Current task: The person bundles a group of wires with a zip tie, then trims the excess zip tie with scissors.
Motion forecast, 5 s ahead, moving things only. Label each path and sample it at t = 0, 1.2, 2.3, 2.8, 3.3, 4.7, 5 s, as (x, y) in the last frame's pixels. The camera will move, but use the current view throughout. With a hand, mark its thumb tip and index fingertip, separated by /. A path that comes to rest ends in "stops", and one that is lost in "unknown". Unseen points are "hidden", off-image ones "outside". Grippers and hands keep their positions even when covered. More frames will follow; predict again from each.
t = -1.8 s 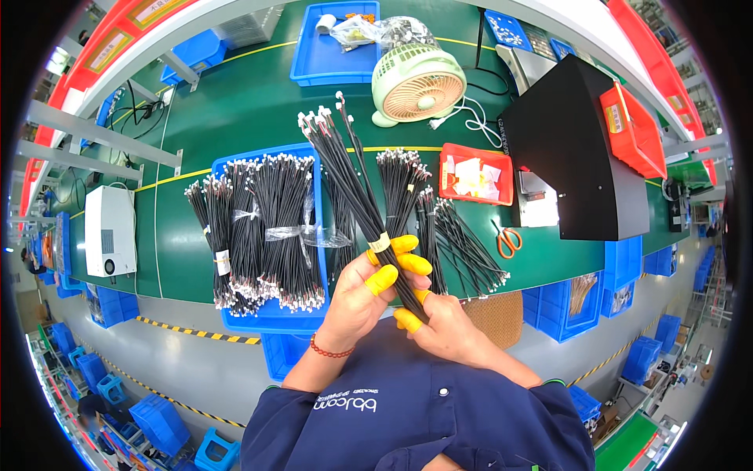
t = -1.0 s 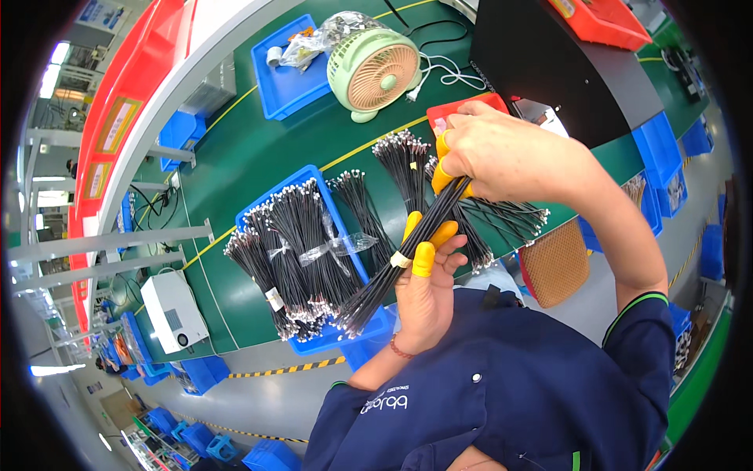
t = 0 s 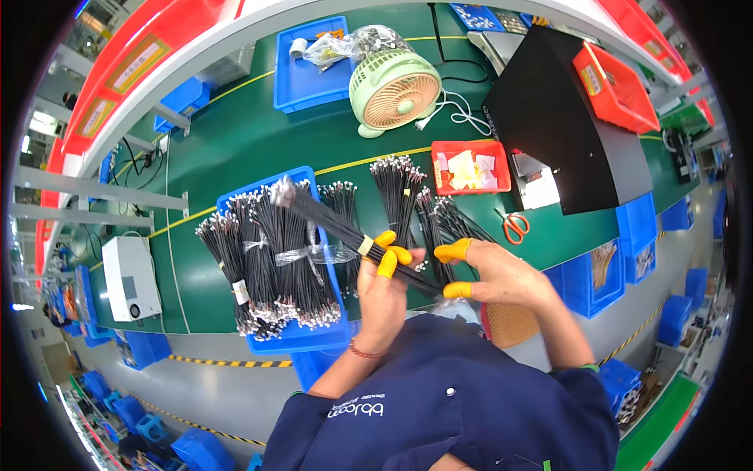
black wire bundle with white connectors: (359, 241) (346, 265) (426, 265) (423, 269) (419, 267) (402, 281) (405, 282)
orange-handled scissors: (512, 225) (512, 225) (515, 223) (497, 315) (456, 338) (447, 340) (469, 332)
cream tape band: (366, 245) (353, 272) (428, 298) (426, 297) (423, 290) (417, 308) (416, 304)
left hand: (390, 255)/(392, 236) (329, 243)/(340, 220) (438, 319)/(441, 265) (437, 318)/(437, 264) (437, 311)/(433, 258) (403, 257)/(425, 269) (404, 257)/(425, 264)
right hand: (453, 287)/(447, 253) (441, 249)/(436, 254) (519, 230)/(519, 222) (480, 320)/(478, 281) (441, 345)/(444, 319) (429, 347)/(432, 319) (449, 342)/(452, 302)

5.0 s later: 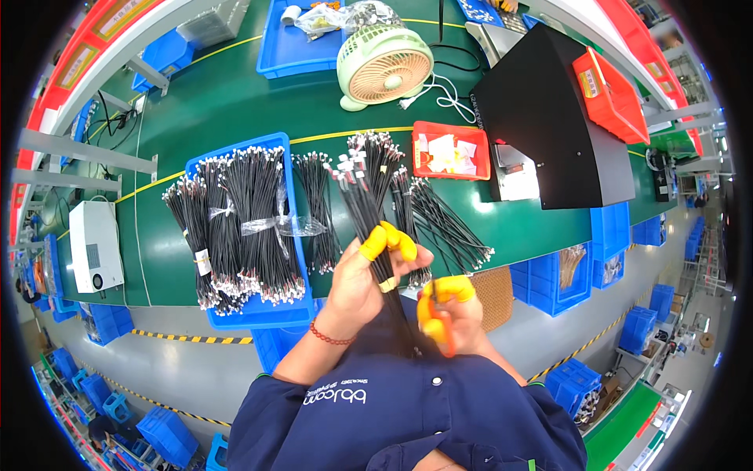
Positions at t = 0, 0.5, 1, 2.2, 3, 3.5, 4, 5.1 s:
black wire bundle with white connectors: (379, 259) (376, 243) (306, 241) (331, 209) (324, 206) stops
orange-handled scissors: (441, 318) (420, 289) (469, 231) (456, 151) (466, 154) (476, 154) (471, 164) (451, 160)
cream tape band: (388, 284) (390, 280) (444, 228) hidden hidden hidden hidden hidden
left hand: (379, 233)/(400, 243) (382, 229)/(398, 230) (283, 233)/(314, 236) (339, 202)/(331, 202) (331, 202)/(323, 200) (443, 168)/(433, 151) (445, 162)/(443, 156) (431, 158)/(429, 149)
right hand: (420, 327)/(425, 286) (402, 284)/(412, 265) (452, 221)/(463, 207) (460, 152)/(458, 146) (465, 149)/(467, 145) (464, 154)/(467, 138) (471, 164)/(474, 150) (448, 158)/(453, 153)

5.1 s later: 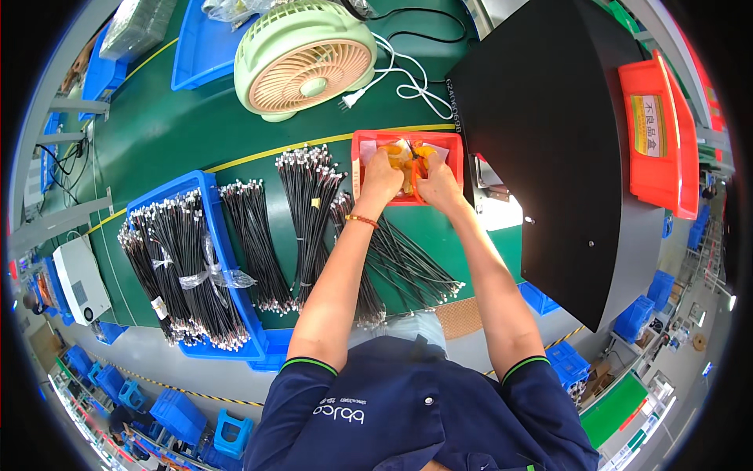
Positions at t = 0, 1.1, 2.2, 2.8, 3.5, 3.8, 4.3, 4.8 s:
orange-handled scissors: (416, 174) (415, 191) (421, 153) (445, 223) (367, 383) (363, 389) (312, 407) (342, 382)
tied black wire bundle with yellow tag: (314, 226) (314, 226) (314, 226) (266, 248) (247, 355) (260, 374) (290, 364) (304, 357)
clump of pale yellow tape scraps: (402, 162) (393, 168) (394, 179) stops
left hand: (393, 166)/(393, 153) (384, 203)/(388, 174) (310, 244)/(289, 231) (275, 259)/(273, 245) (219, 349)/(232, 306) (264, 376)/(266, 352) (321, 359)/(310, 326) (321, 369)/(309, 323)
right hand: (414, 170)/(423, 159) (409, 191)/(408, 169) (428, 163)/(430, 161) (440, 214)/(452, 195) (342, 389)/(339, 364) (337, 393)/(344, 362) (291, 380)/(289, 388) (307, 360)/(319, 343)

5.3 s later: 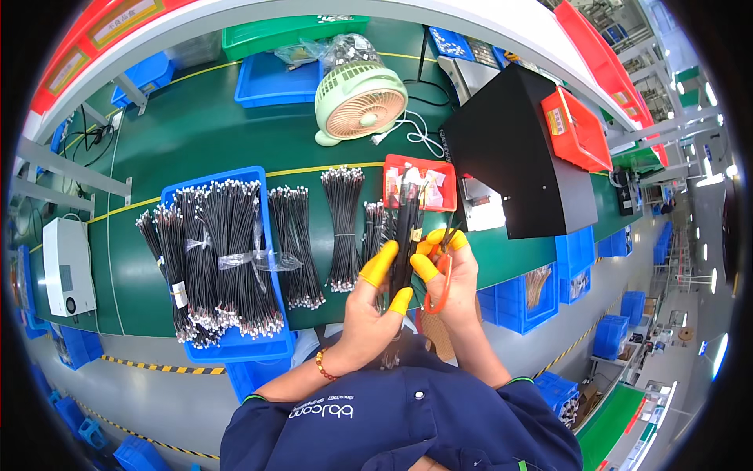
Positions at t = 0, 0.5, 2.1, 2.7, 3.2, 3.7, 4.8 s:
orange-handled scissors: (441, 268) (441, 274) (430, 286) (423, 293) (425, 288) (428, 318) (433, 299)
tied black wire bundle with yellow tag: (401, 261) (375, 267) (352, 285) (349, 276) (349, 274) (351, 275) (371, 272)
left hand: (405, 295)/(394, 248) (406, 280)/(402, 261) (381, 293)/(378, 280) (375, 275)/(377, 258) (375, 267)/(382, 257) (361, 262)/(373, 259) (394, 265)/(397, 264)
right hand: (416, 259)/(432, 237) (416, 270)/(426, 246) (405, 281)/(423, 259) (396, 287)/(410, 263) (396, 286)/(415, 257) (408, 334)/(402, 308) (409, 302)/(414, 290)

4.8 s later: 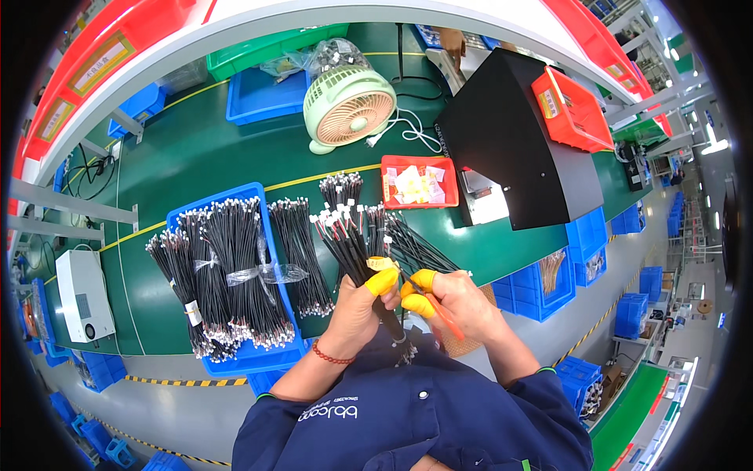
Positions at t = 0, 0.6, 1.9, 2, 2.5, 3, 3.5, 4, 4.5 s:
orange-handled scissors: (432, 301) (437, 293) (437, 307) (450, 304) (413, 302) (424, 310) (421, 312) (411, 329) (403, 322)
tied black wire bundle with yellow tag: (367, 280) (375, 281) (362, 275) (362, 276) (354, 283) (353, 294) (356, 288) (352, 282) (350, 282)
left hand: (389, 270)/(392, 269) (400, 271)/(399, 269) (381, 267)/(385, 255) (382, 268)/(384, 256) (375, 272)/(373, 258) (374, 269)/(372, 241) (384, 274)/(375, 237) (366, 258)/(355, 229) (368, 257)/(355, 228)
right hand: (408, 307)/(413, 294) (413, 302)/(417, 284) (415, 321)/(411, 288) (423, 309)/(423, 277) (383, 293)/(398, 274) (393, 318)/(396, 294) (392, 328)/(394, 301) (391, 340)/(386, 323) (388, 322)/(380, 323)

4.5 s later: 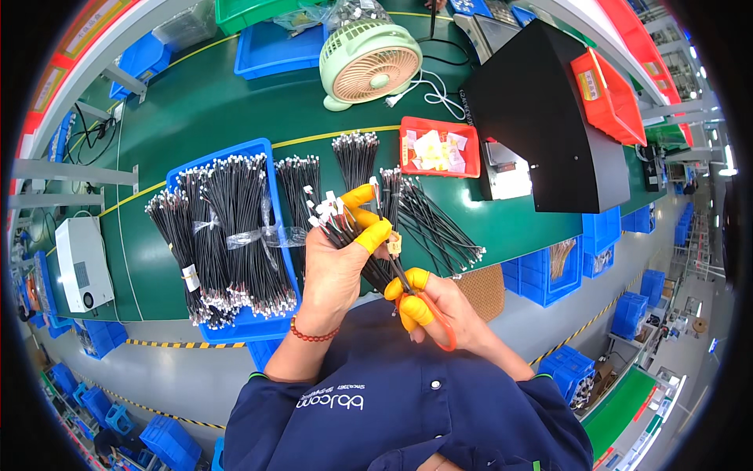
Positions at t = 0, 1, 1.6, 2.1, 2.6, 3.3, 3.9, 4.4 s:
orange-handled scissors: (418, 301) (416, 300) (416, 297) (413, 297) (410, 297) (425, 291) (421, 289) (419, 285)
left hand: (385, 226)/(372, 191) (382, 226)/(371, 192) (385, 226)/(375, 196) (379, 225)/(372, 193) (385, 229)/(378, 197) (392, 232)/(386, 203) (395, 231)/(396, 207) (392, 226)/(395, 209)
right hand: (401, 301)/(391, 300) (405, 302)/(393, 300) (405, 299)/(393, 296) (406, 298)/(391, 300) (407, 294)/(389, 296) (401, 296)/(407, 282) (399, 292)/(407, 281) (402, 278)/(400, 279)

